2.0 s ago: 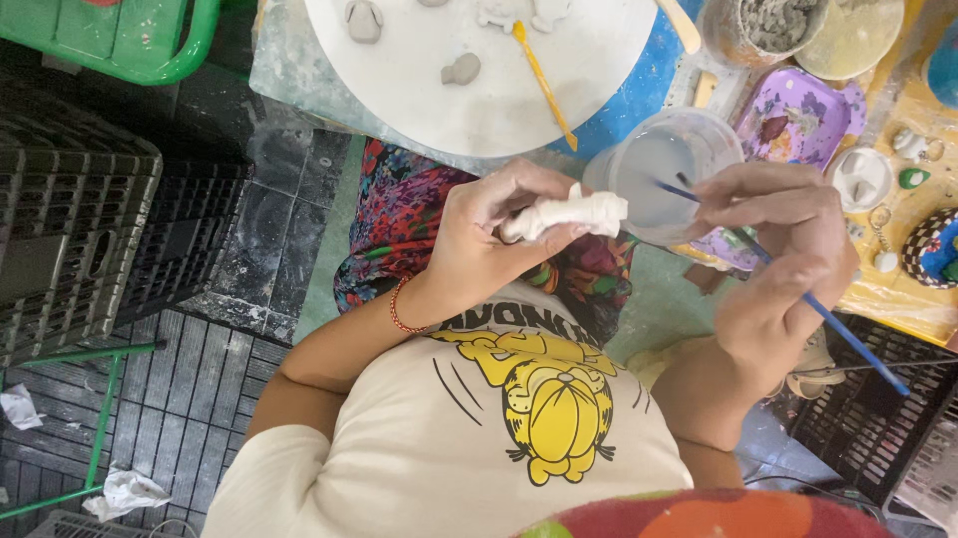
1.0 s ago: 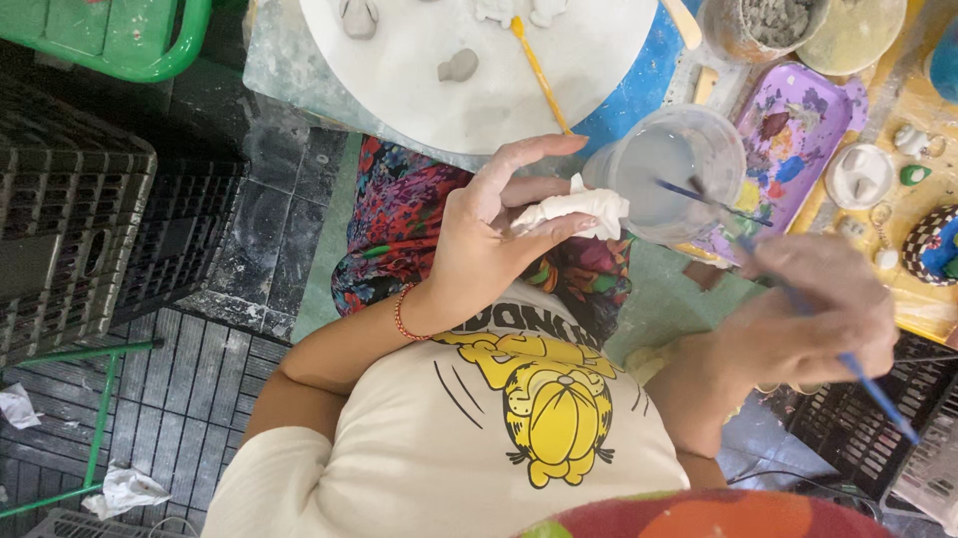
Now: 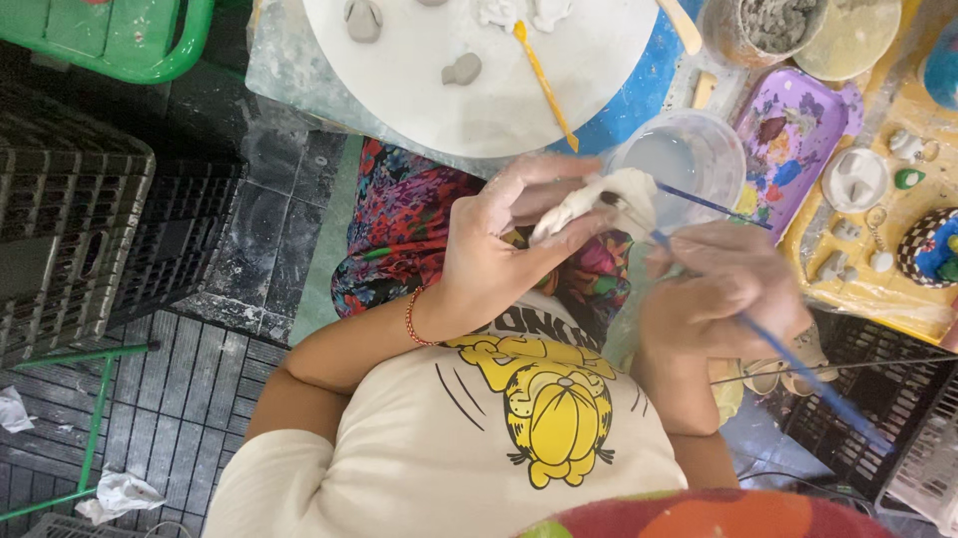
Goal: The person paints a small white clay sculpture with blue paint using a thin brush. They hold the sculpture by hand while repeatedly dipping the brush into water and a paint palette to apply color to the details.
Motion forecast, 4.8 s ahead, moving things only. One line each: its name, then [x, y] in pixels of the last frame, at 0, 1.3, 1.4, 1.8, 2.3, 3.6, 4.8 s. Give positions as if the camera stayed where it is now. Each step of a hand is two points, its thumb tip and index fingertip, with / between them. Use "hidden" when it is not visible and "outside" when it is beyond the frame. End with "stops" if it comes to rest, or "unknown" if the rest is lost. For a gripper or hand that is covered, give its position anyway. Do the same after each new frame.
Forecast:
white clay sculpture: [599, 202] [574, 225] [574, 227] [569, 229] [567, 246] [575, 247] [593, 209]
long blue paintbrush: [745, 320] [739, 337] [722, 351] [761, 340] [781, 332] [805, 329] [797, 323]
left hand: [591, 228]/[586, 164] [604, 239]/[601, 140] [605, 238]/[596, 134] [601, 244]/[592, 169] [603, 259]/[578, 148] [607, 271]/[567, 125] [591, 236]/[568, 130]
right hand: [747, 279]/[709, 245] [730, 300]/[713, 261] [725, 301]/[709, 265] [723, 298]/[699, 268] [750, 279]/[723, 252] [852, 356]/[801, 286] [810, 314]/[763, 286]

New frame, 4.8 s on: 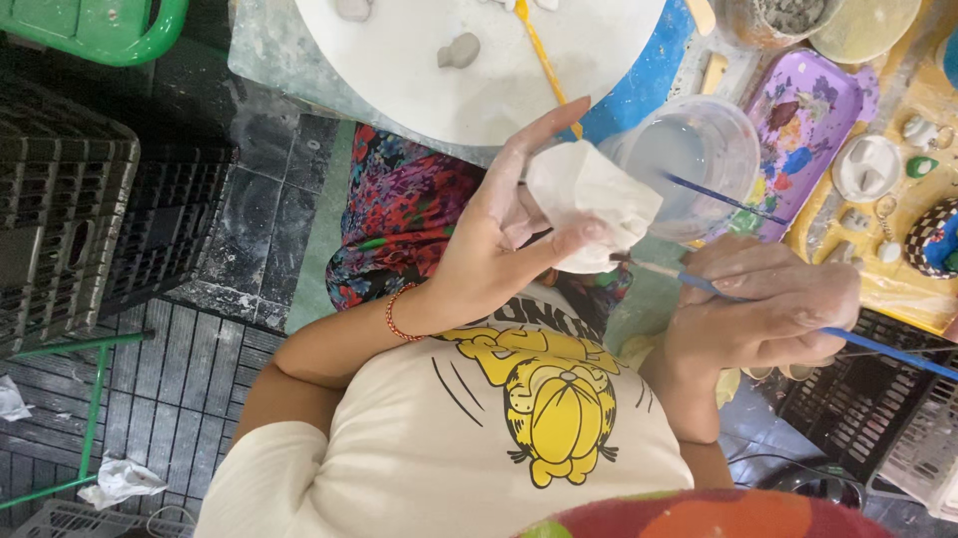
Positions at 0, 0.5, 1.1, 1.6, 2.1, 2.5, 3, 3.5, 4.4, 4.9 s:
white clay sculpture: [593, 202] [591, 176] [580, 175] [571, 187] [564, 181] [563, 171] [568, 173] [564, 166] [559, 159] [561, 158]
long blue paintbrush: [801, 320] [781, 324] [774, 342] [742, 370] [743, 362] [703, 357] [777, 351] [798, 346] [743, 270] [754, 275]
left hand: [591, 231]/[567, 118] [586, 237]/[615, 198] [588, 259]/[619, 229] [585, 264]/[613, 200] [578, 255]/[610, 180] [554, 249]/[595, 175] [575, 255]/[600, 178] [577, 249]/[598, 163] [578, 223]/[594, 152] [580, 225]/[596, 150]
right hand: [816, 311]/[766, 281] [771, 303]/[707, 277] [762, 332]/[715, 294] [727, 308]/[673, 289] [749, 331]/[706, 297] [651, 291]/[626, 278] [789, 321]/[734, 281] [813, 333]/[759, 283] [715, 204]/[714, 237] [749, 229]/[736, 245]

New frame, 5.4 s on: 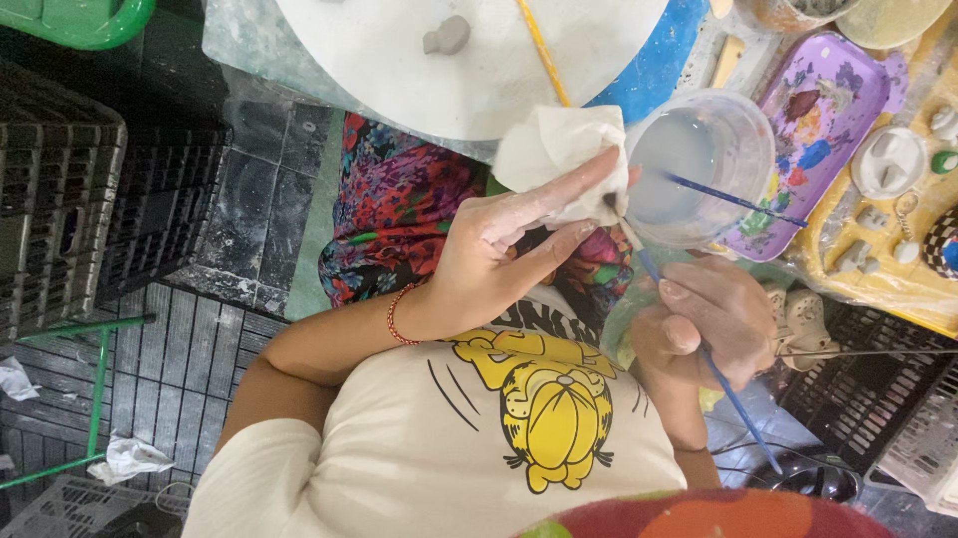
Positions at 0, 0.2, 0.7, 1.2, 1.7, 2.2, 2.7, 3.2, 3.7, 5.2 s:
white clay sculpture: [566, 161] [568, 163] [571, 172] [574, 174] [594, 182] [601, 204] [605, 210] [601, 226] [596, 224] [593, 187]
long blue paintbrush: [693, 335] [718, 358] [703, 361] [729, 363] [731, 327] [745, 335] [785, 345] [784, 333] [785, 318] [807, 303]
left hand: [583, 233]/[604, 161] [581, 235]/[603, 166] [577, 248]/[606, 178] [578, 252]/[604, 181] [590, 279]/[623, 192] [597, 299]/[633, 223] [593, 297]/[636, 246] [594, 311]/[633, 260] [591, 308]/[625, 265] [574, 272]/[623, 207]
right hand: [676, 330]/[678, 289] [717, 342]/[679, 294] [710, 358]/[688, 307] [759, 359]/[708, 308] [794, 356]/[731, 260] [790, 352]/[750, 290] [680, 290]/[794, 334] [809, 318]/[757, 295] [776, 299]/[833, 289] [830, 270]/[781, 269]

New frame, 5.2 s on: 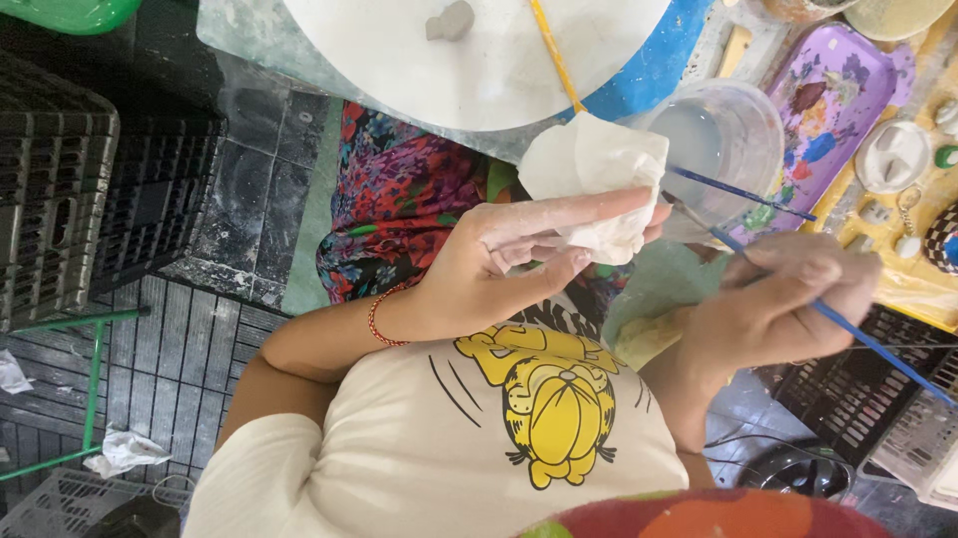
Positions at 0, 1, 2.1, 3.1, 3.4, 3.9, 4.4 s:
white clay sculpture: [597, 181] [563, 157] [604, 230] [604, 241] [605, 244] [591, 244] [582, 237]
long blue paintbrush: [811, 299] [797, 282] [789, 380] [730, 372] [723, 377] [743, 370] [753, 381]
left hand: [576, 266]/[628, 201] [574, 220]/[594, 163] [599, 245]/[614, 230] [603, 248]/[617, 240] [604, 248]/[616, 249] [602, 238]/[605, 238] [593, 239]/[590, 225]
right hand: [836, 266]/[786, 265] [824, 236]/[780, 243] [832, 405]/[784, 325] [737, 396]/[739, 332] [732, 418]/[732, 334] [663, 342]/[678, 324] [738, 377]/[716, 308]

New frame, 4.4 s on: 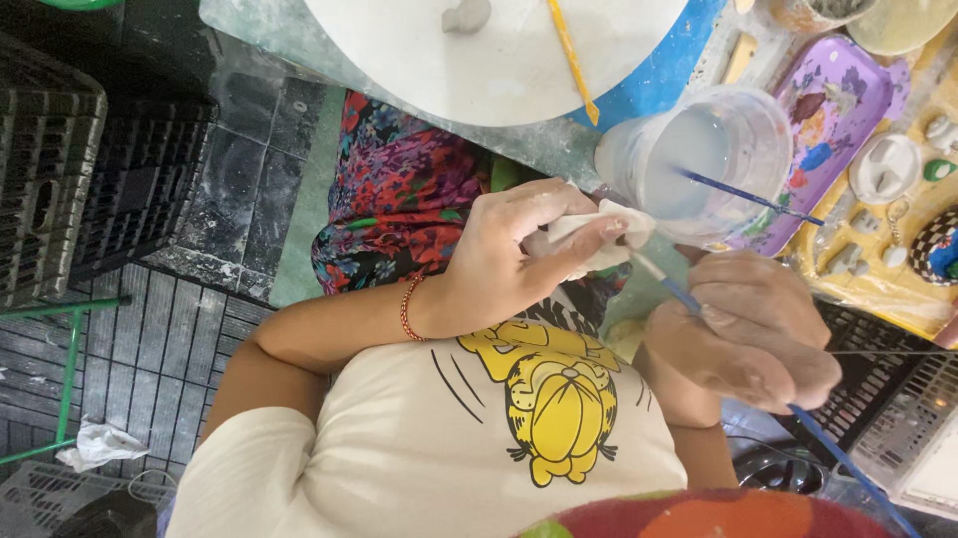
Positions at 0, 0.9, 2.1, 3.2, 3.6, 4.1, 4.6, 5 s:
long blue paintbrush: [763, 381] [781, 366] [750, 358] [780, 368] [755, 366] [776, 363] [774, 363] [788, 355]
right hand: [751, 377]/[725, 310] [789, 369]/[752, 316] [694, 295]/[703, 300] [754, 299]/[723, 309] [774, 372]/[719, 317] [753, 347]/[736, 302] [769, 356]/[750, 306] [816, 363]/[783, 309]

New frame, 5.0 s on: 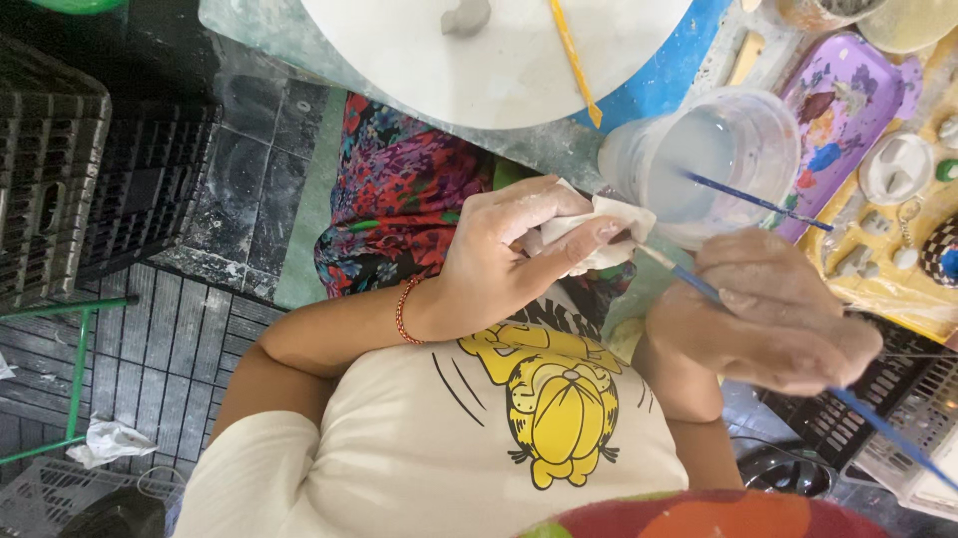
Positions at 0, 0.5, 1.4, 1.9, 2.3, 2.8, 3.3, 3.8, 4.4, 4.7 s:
white clay sculpture: [597, 230] [597, 225] [598, 208] [606, 213] [614, 222] [613, 217] [611, 210] [608, 212] stops
long blue paintbrush: [790, 354] [830, 298] [820, 282] [801, 368] [757, 362] [783, 357] [799, 348] [797, 350] [746, 365] [786, 354]
left hand: [605, 239]/[595, 227] [595, 226]/[593, 220] [593, 222]/[581, 195] [601, 228]/[601, 204] [604, 239]/[605, 216] [600, 232]/[602, 214] [598, 229]/[598, 210] [595, 229]/[600, 209] [599, 228]/[602, 210] [601, 233]/[614, 218]
right hand: [820, 363]/[786, 306] [915, 303]/[836, 274] [882, 246]/[817, 243] [853, 405]/[798, 339] [774, 390]/[759, 321] [818, 353]/[771, 297] [809, 369]/[743, 281] [752, 367]/[707, 304] [725, 340]/[705, 283] [831, 371]/[781, 300]

